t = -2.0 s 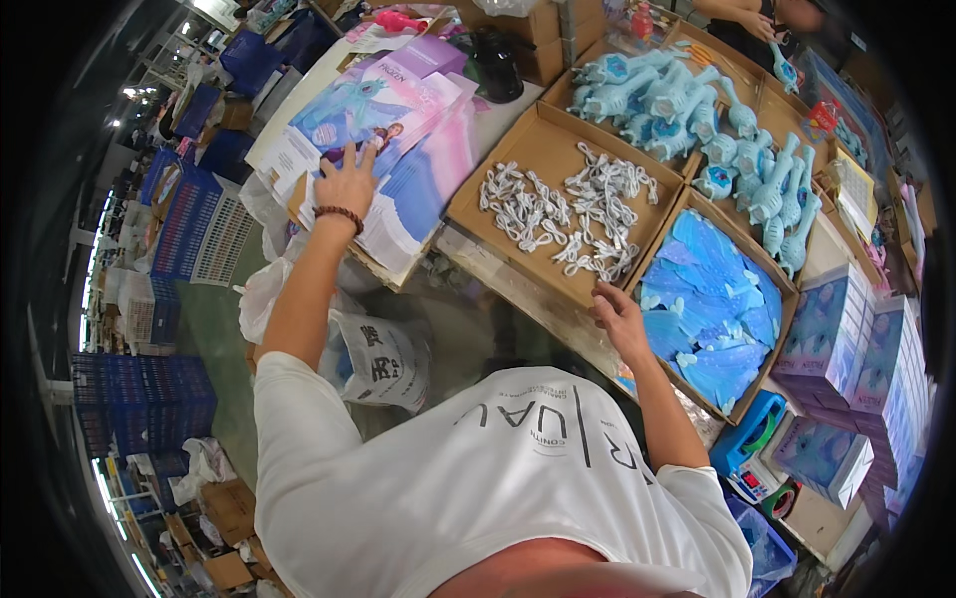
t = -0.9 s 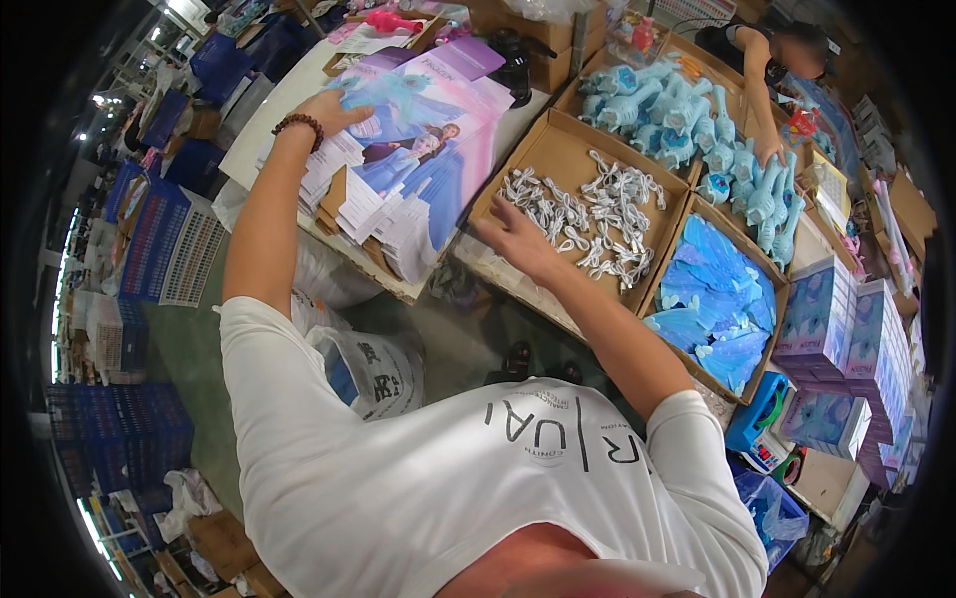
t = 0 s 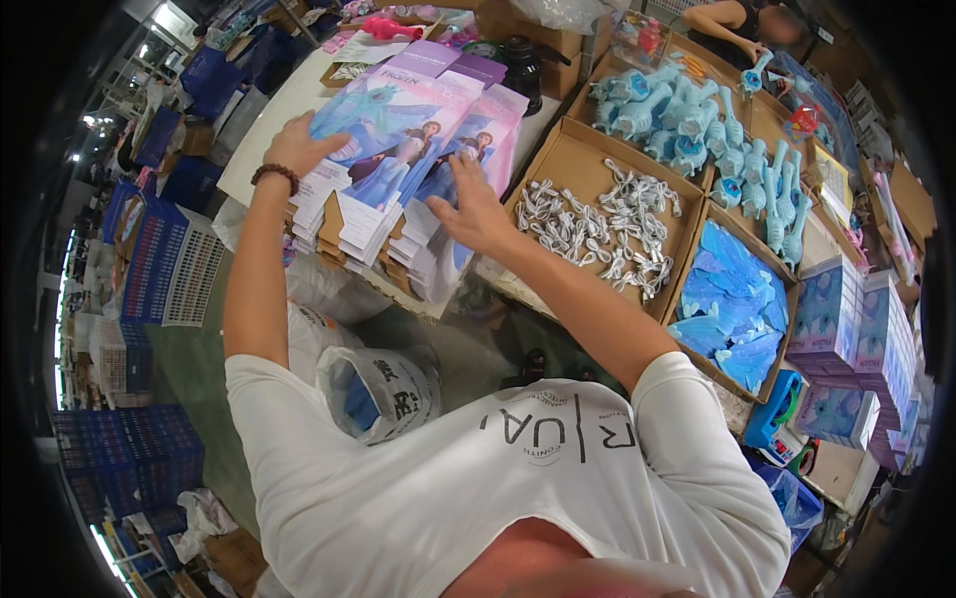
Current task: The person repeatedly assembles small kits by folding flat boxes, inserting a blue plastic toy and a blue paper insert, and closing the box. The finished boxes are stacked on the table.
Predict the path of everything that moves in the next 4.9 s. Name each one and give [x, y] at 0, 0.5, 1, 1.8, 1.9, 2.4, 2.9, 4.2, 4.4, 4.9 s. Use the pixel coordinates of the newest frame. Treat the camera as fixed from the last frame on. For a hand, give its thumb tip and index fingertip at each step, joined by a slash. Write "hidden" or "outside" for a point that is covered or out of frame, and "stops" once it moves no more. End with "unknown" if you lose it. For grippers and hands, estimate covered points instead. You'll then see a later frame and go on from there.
purple printed toy box: [387, 130] [368, 135] [724, 198] [664, 365] [663, 360] [676, 386] [649, 382] [724, 469] [726, 471] [724, 459]
left hand: [346, 139]/[309, 112] [404, 180]/[391, 141] [624, 220]/[651, 192] [674, 396]/[694, 353] [687, 397]/[701, 358] [687, 385]/[728, 335] [679, 365]/[692, 297] [743, 453]/[755, 390] [745, 455]/[756, 392] [738, 443]/[757, 380]
right hand: [431, 202]/[455, 157] [547, 246]/[551, 214] [722, 366]/[725, 349] [685, 402]/[685, 404] [683, 405]/[681, 408] [726, 374]/[724, 344] [708, 379]/[718, 351] [761, 452]/[774, 432] [761, 455]/[772, 436] [761, 455]/[771, 427]

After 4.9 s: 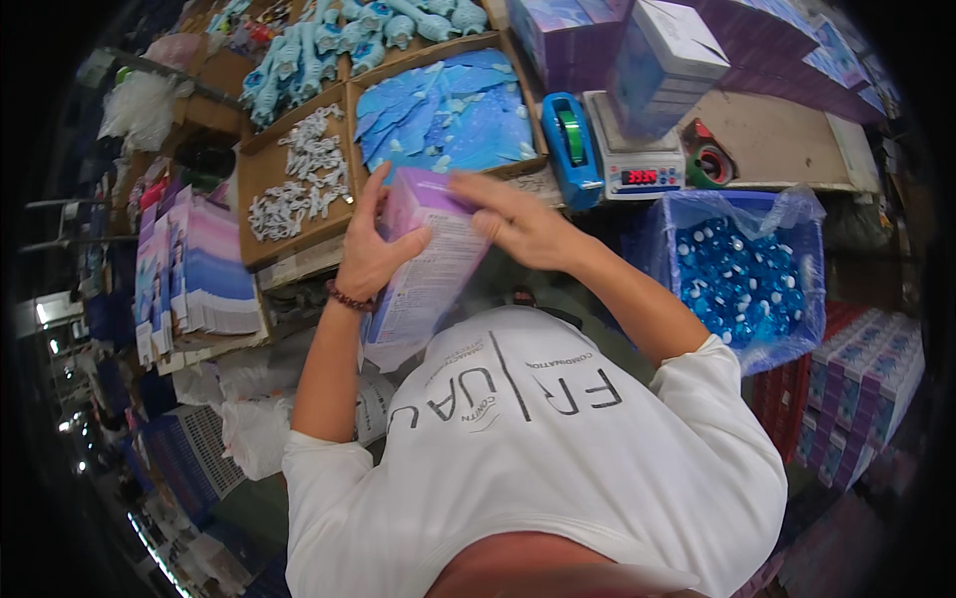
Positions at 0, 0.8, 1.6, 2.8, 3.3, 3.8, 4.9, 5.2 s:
purple printed toy box: [424, 265] [405, 256] [306, 261] [311, 222] [305, 210] [293, 230] [382, 196] [369, 201]
light blue toy wand: hidden hidden hidden outside [364, 32] [335, 126] [397, 186] [385, 191]
strip of clear tape: hidden [599, 194] [331, 242] hidden hidden hidden hidden hidden
left hand: [422, 236]/[386, 170] [409, 272]/[389, 225] [318, 284]/[287, 255] [311, 260]/[278, 234] [298, 250]/[271, 212] [292, 277]/[258, 239] [375, 212]/[353, 182] [363, 217]/[336, 192]
right hand: [489, 217]/[474, 179] [605, 205]/[602, 208] [323, 240]/[349, 262] [399, 34]/[430, 8] [355, 20]/[364, 33] [314, 131]/[335, 120] [692, 272]/[703, 257] [672, 273]/[683, 255]

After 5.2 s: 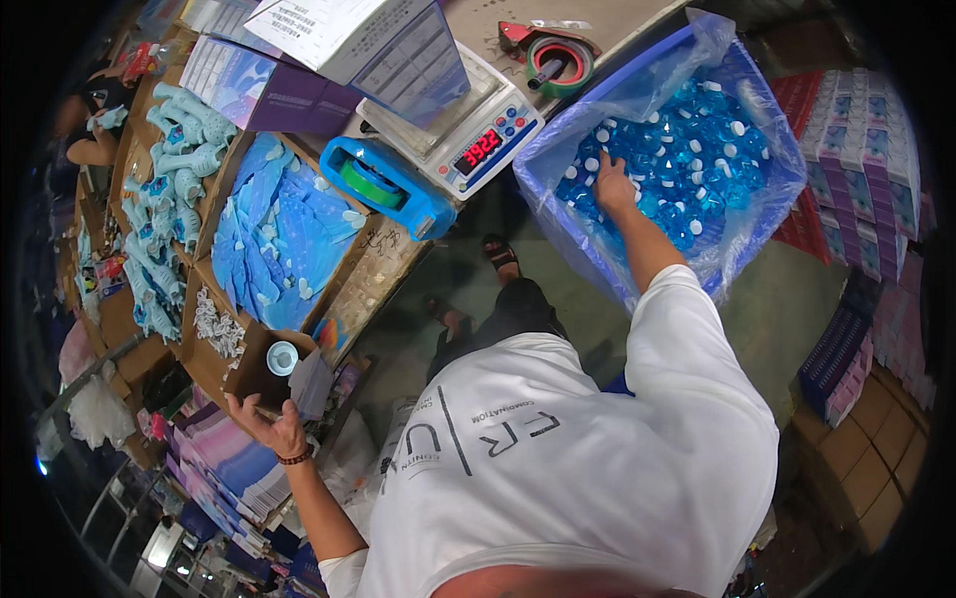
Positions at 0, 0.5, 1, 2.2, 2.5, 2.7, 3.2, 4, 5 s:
purple printed toy box: [279, 378] [295, 377] [275, 428] [256, 439] [255, 442] [255, 445] [260, 443] [258, 440] [259, 426]
light blue toy wand: [282, 359] [300, 358] hidden hidden hidden hidden hidden [253, 417] [267, 405]
blue bottle with white cap: hidden [616, 161] [278, 412] [278, 395] [276, 412] [274, 404] [268, 397] [283, 418] [293, 403]
blue bottle with white cap: hidden [646, 145] [289, 359] [289, 360] [293, 383] [292, 374] [285, 373] [282, 368] hidden
left hand: [285, 399]/[254, 393] [320, 406]/[274, 394] [307, 429]/[240, 435] [292, 443]/[236, 436] [291, 444]/[232, 440] [284, 445]/[229, 436] [250, 434]/[231, 426] [262, 443]/[241, 440] [294, 446]/[255, 434]
right hand: [601, 181]/[602, 153] [610, 145]/[626, 127] [269, 459]/[225, 415] [256, 439]/[227, 405] [256, 458]/[234, 422] [257, 454]/[232, 415] [257, 459]/[224, 410] [249, 450]/[199, 403] [207, 394]/[199, 366]

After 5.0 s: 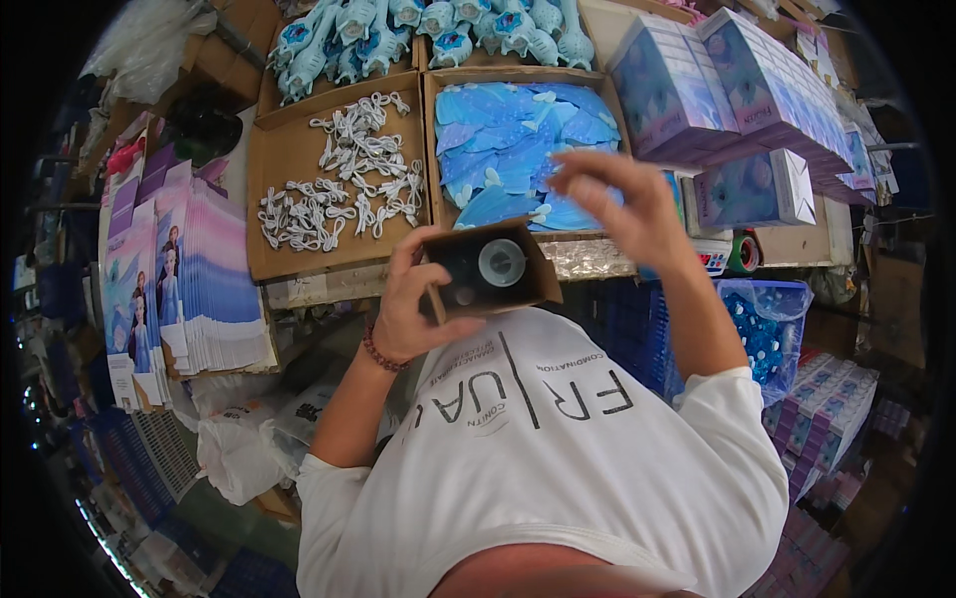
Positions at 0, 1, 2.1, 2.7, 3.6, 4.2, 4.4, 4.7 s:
purple printed toy box: [485, 272] [473, 276] [473, 276] [473, 276] [473, 276] [484, 293] [475, 298] [490, 298]
blue bottle with white cap: [462, 284] [460, 291] [460, 291] [460, 291] hidden hidden hidden [473, 309]
blue wing inserts: [485, 117] [454, 101] [443, 187] [541, 187] [563, 195] hidden hidden hidden
blue wing insert: hidden [450, 107] [391, 150] hidden hidden hidden hidden hidden
coiled white cable: hidden hidden [273, 207] [291, 200] hidden hidden hidden hidden
left hand: [479, 327]/[450, 274] [385, 192]/[370, 180] [377, 160]/[369, 161] [307, 207]/[310, 197] [414, 337]/[399, 248] [486, 343]/[464, 277] [487, 350]/[453, 292] [484, 365]/[455, 317]
right hand: [568, 192]/[554, 160] [471, 95]/[474, 91] [462, 154]/[448, 147] [584, 194]/[581, 176] [675, 146]/[655, 113] [520, 301]/[524, 294] [533, 294]/[512, 265] [567, 303]/[559, 258]

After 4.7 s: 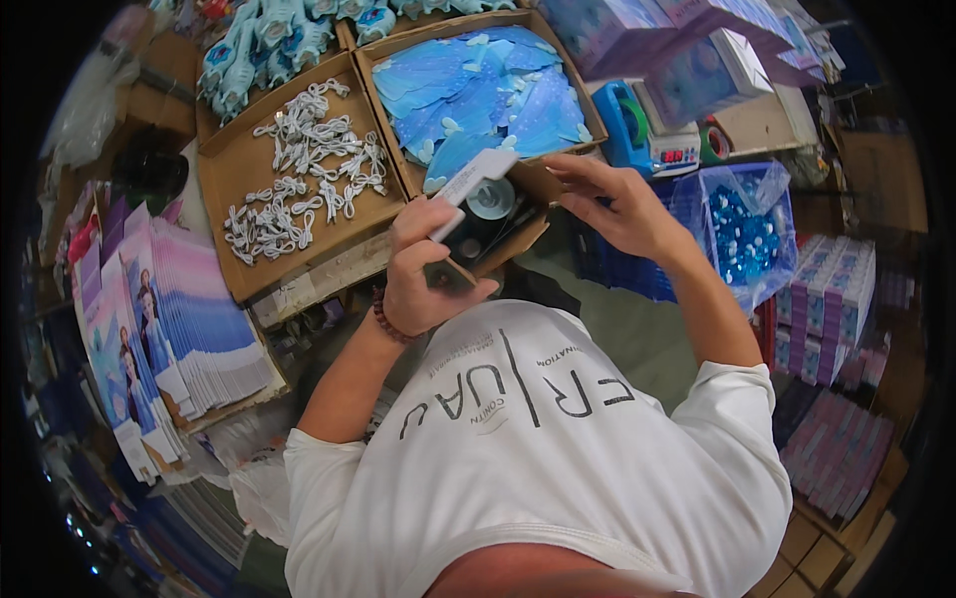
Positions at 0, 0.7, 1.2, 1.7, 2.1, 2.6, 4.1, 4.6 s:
purple printed toy box: [485, 220] [485, 213] [481, 207] [520, 227] [516, 122] outside outside outside
purple printed toy box: [705, 79] [705, 79] [705, 79] [705, 79] [711, 78] [727, 83] outside outside
left hand: [498, 294]/[455, 247] [479, 236]/[474, 214] [481, 232]/[475, 221] [495, 286]/[476, 187] [528, 146]/[481, 92] outside [480, 61]/[457, 62] [145, 338]/[106, 340]
right hand: [564, 206]/[542, 163] [510, 228]/[515, 223] [507, 221]/[500, 203] [546, 190]/[535, 163] [669, 117]/[713, 121] [689, 113]/[720, 116] outside outside

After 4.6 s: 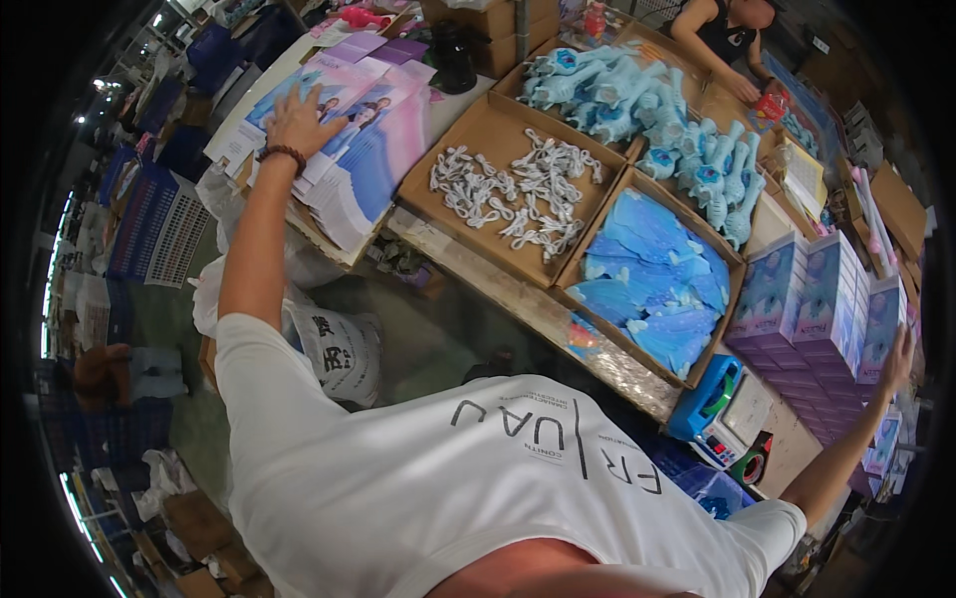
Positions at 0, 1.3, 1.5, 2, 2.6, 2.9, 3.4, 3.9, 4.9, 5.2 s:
purple printed toy box: [883, 329] [881, 349] stops
purple printed toy box: [300, 103] [594, 327] [574, 325] [600, 350] [522, 312] [512, 313] [561, 342] [566, 397] [419, 299] [417, 256]
strip of clear tape: hidden hidden hidden hidden hidden hidden hidden [701, 422] [445, 305] hidden
left hand: [341, 123]/[323, 87] [588, 335]/[610, 313] [586, 368]/[620, 327] [610, 359]/[665, 321] [566, 285]/[591, 239] [556, 286]/[576, 233] [577, 350]/[607, 303] [575, 415]/[599, 374] [421, 331]/[414, 298] [389, 267]/[361, 225]
right hand: [900, 328]/[905, 322] [616, 371]/[630, 360] [594, 377]/[596, 385] [665, 364]/[655, 335] [584, 308]/[599, 276] [591, 302]/[595, 273] [698, 380]/[698, 370] [697, 425]/[691, 423] [443, 304]/[451, 331] [444, 295]/[467, 282]

